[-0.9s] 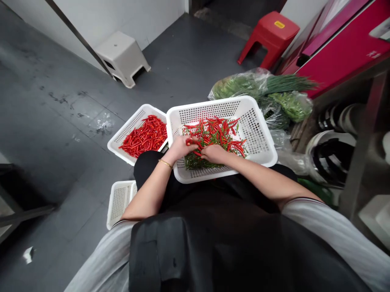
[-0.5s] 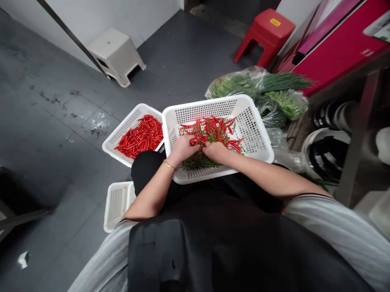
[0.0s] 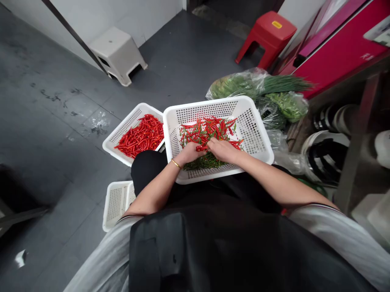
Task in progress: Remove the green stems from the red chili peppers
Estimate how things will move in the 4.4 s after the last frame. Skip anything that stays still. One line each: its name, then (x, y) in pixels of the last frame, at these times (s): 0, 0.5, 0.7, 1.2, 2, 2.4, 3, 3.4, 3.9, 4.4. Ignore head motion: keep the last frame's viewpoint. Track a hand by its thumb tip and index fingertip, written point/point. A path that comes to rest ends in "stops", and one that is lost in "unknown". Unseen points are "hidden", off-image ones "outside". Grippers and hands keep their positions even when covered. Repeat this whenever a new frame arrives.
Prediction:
bunch of red chili peppers: (200, 148) (187, 137) (185, 135) (184, 137) (184, 137) (191, 139) (189, 145) (176, 137) (188, 143) (200, 152)
left hand: (206, 153)/(199, 155) (198, 135)/(192, 140) (196, 132)/(194, 136) (191, 131)/(192, 134) (194, 135)/(191, 136) (204, 138)/(200, 138) (202, 141)/(195, 146) (183, 128)/(182, 135) (196, 132)/(194, 139) (206, 150)/(205, 149)
right hand: (209, 149)/(208, 148) (200, 130)/(204, 131) (201, 127)/(203, 130) (204, 134)/(204, 133) (199, 124)/(201, 127) (201, 140)/(201, 141) (198, 157)/(204, 162) (196, 141)/(200, 139) (204, 136)/(205, 140) (202, 153)/(208, 156)

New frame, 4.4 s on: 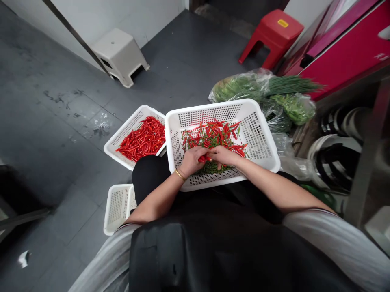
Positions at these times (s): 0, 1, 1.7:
bunch of red chili peppers: (202, 157) (181, 142) (195, 157)
left hand: (209, 155)/(208, 154) (188, 136)/(186, 142) (207, 163)/(200, 161)
right hand: (204, 159)/(210, 162) (191, 139)/(192, 137) (197, 152)/(202, 155)

